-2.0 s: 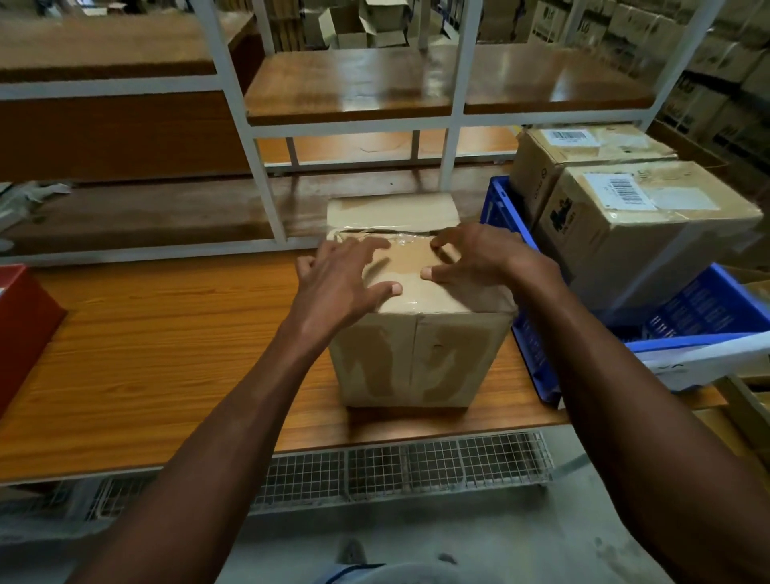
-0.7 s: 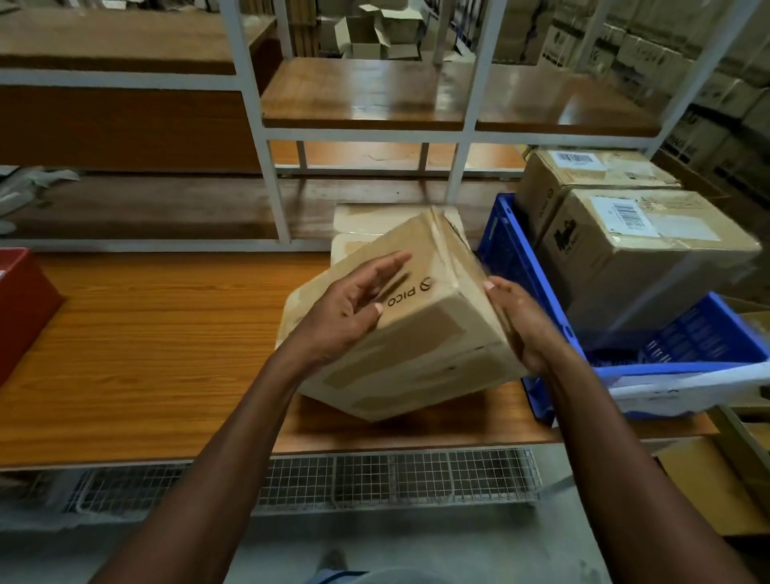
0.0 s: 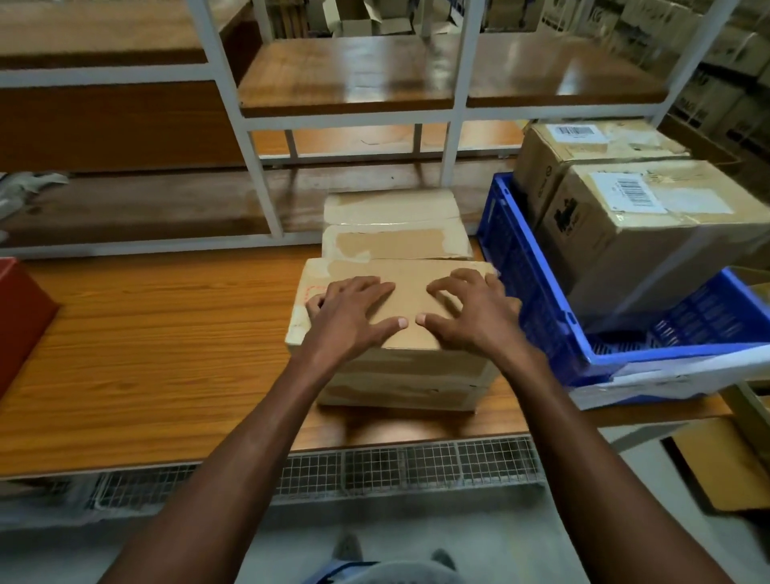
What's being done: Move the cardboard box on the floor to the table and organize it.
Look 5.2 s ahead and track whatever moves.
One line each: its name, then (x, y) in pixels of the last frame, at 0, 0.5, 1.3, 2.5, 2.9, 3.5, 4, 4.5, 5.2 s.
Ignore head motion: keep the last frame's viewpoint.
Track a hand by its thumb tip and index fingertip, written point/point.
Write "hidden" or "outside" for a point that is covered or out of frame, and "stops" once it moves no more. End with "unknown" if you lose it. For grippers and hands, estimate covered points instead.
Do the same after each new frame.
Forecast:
PICO cardboard box with torn label: (397, 331) (401, 332) (398, 318) (383, 337) (378, 339) (400, 319) (401, 305) (370, 306) (385, 316)
left hand: (404, 315)/(392, 278) (329, 317)/(307, 282) (324, 286)/(315, 261) (363, 388)/(361, 340) (348, 370)/(316, 295) (311, 301)/(317, 300) (332, 317)/(295, 278) (376, 298)/(347, 229) (390, 281)/(357, 238)
right hand: (420, 313)/(430, 284) (431, 307)/(442, 280) (440, 322)/(490, 276) (455, 425)/(430, 403) (457, 291)/(451, 285) (472, 266)/(486, 266) (482, 266)/(492, 266) (462, 329)/(444, 333) (450, 289)/(463, 268)

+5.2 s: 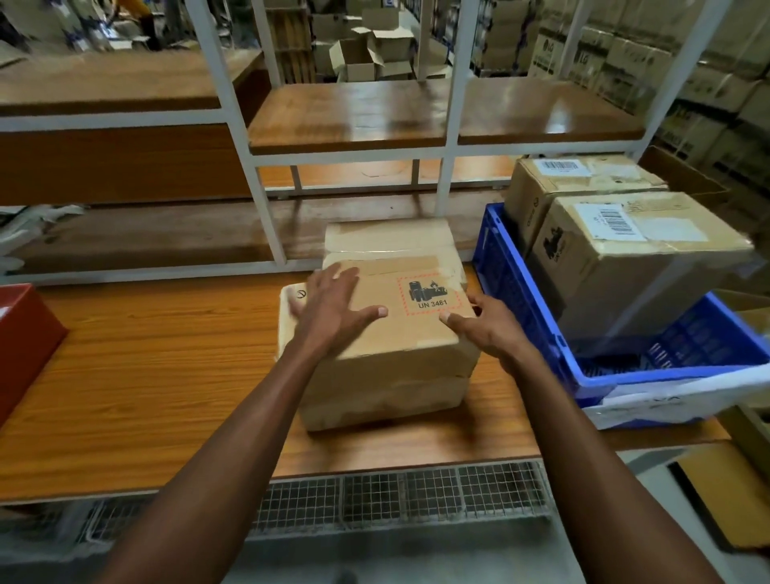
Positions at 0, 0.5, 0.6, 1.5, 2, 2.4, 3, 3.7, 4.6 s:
PICO cardboard box with torn label: (381, 340) (385, 346) (389, 343) (403, 360) (403, 359) (403, 361) (397, 361) (397, 361) hidden
left hand: (385, 306)/(354, 264) (330, 331)/(299, 301) (329, 345)/(295, 301) (316, 393)/(314, 378) (316, 399)/(313, 379) (316, 397)/(314, 375) (397, 417)/(399, 385) outside outside
right hand: (442, 313)/(455, 293) (450, 326)/(457, 302) (460, 342)/(474, 309) (492, 373)/(478, 369) (494, 377)/(478, 376) (493, 372)/(476, 373) (525, 412)/(518, 400) outside outside

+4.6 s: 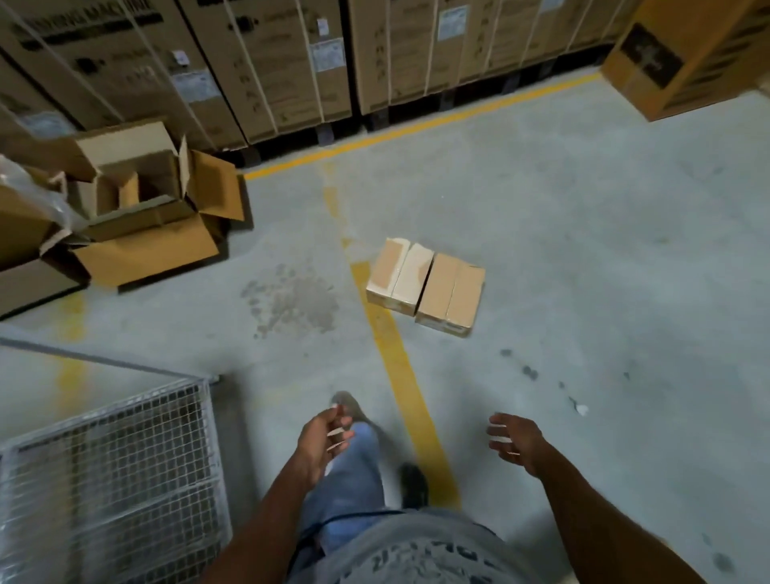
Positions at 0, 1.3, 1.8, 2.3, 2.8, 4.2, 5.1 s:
taped PICO cardboard box: (399, 276) (402, 265) (397, 271) (382, 223) (313, 173) hidden outside
left hand: (339, 412)/(351, 415) (385, 271)/(372, 264) (384, 276)/(372, 276) (357, 226)/(345, 222) (279, 203)/(261, 189) unknown
right hand: (493, 421)/(488, 429) (417, 268)/(421, 266) (407, 260)/(422, 265) (391, 230)/(415, 225) (338, 178)/(359, 155) unknown

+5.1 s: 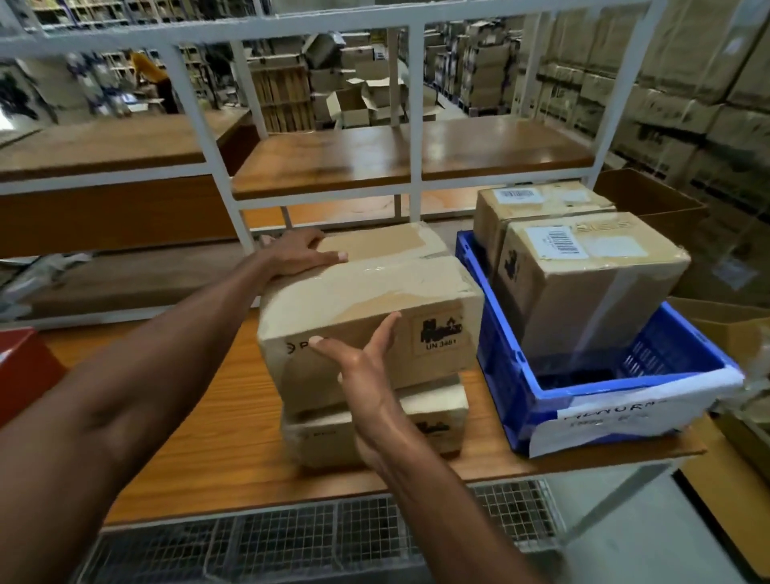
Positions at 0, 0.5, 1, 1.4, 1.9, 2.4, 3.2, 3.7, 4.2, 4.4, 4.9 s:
taped PICO cardboard box: (371, 313) (364, 308) (371, 307) (371, 309) (372, 310) (371, 309) (363, 310) (366, 309) (357, 259) (364, 275) (372, 278)
left hand: (346, 256)/(325, 239) (354, 260)/(335, 236) (332, 290)/(327, 266) (342, 275)/(330, 258) (359, 280)/(341, 244) (345, 297)/(343, 276) (329, 347)/(338, 300) (322, 360)/(243, 317) (285, 248)/(237, 216) (296, 245)/(265, 221) (337, 232)/(333, 213)
right hand: (307, 338)/(397, 313) (389, 274)/(385, 263) (417, 290)/(415, 277) (385, 271)/(380, 240) (395, 285)/(382, 241) (396, 283)/(384, 252) (387, 305)/(391, 303) (429, 336)/(458, 275) (413, 219)/(423, 197) (405, 218)/(413, 203) (395, 214)/(403, 211)

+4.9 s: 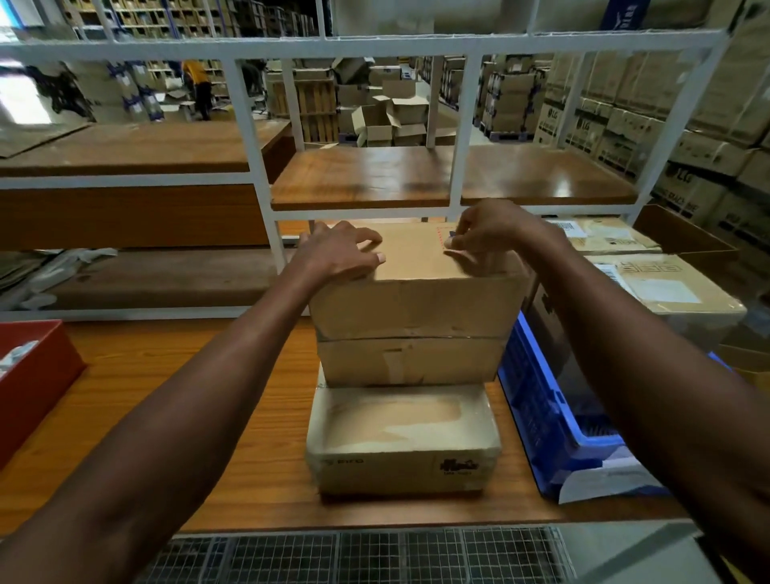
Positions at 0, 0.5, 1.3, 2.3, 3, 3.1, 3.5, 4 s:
taped PICO cardboard box: (415, 303) (414, 305) (414, 305) (413, 327) stops
left hand: (384, 255)/(379, 234) (398, 266)/(402, 253) (357, 326)/(297, 268) (365, 290)/(335, 263) (402, 284)/(389, 258) (399, 283)/(387, 258) (395, 300)/(392, 269) (393, 310)/(393, 294)
right hand: (445, 241)/(453, 238) (415, 254)/(422, 236) (476, 309)/(534, 264) (454, 288)/(479, 274) (439, 282)/(453, 275) (436, 277)/(444, 261) (423, 296)/(430, 263) (417, 314)/(426, 306)

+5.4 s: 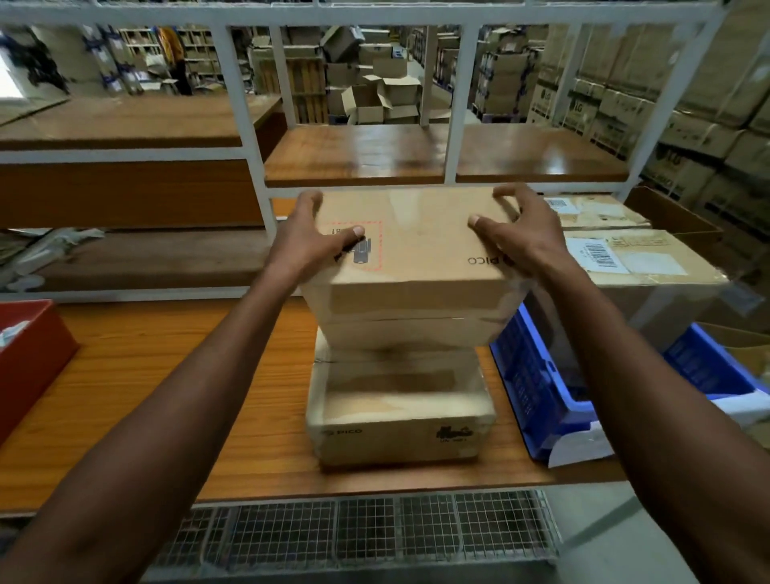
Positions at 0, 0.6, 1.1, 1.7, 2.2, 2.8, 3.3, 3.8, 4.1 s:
taped PICO cardboard box: (414, 267) (414, 281) (413, 279) (417, 277) (410, 276) (405, 299) (403, 299) (404, 299) (406, 288)
left hand: (358, 227)/(318, 189) (376, 225)/(367, 198) (407, 239)/(401, 223) (359, 292)/(300, 238) (351, 247)/(324, 210) (355, 256)/(339, 230) (382, 274)/(377, 264) (300, 274)/(309, 282) (291, 269)/(321, 269)
right hand: (469, 215)/(494, 190) (433, 224)/(439, 204) (436, 238)/(442, 225) (489, 301)/(501, 272) (478, 236)/(490, 229) (413, 257)/(425, 228) (405, 262)/(421, 251) (452, 277)/(479, 254) (464, 267)/(490, 249)

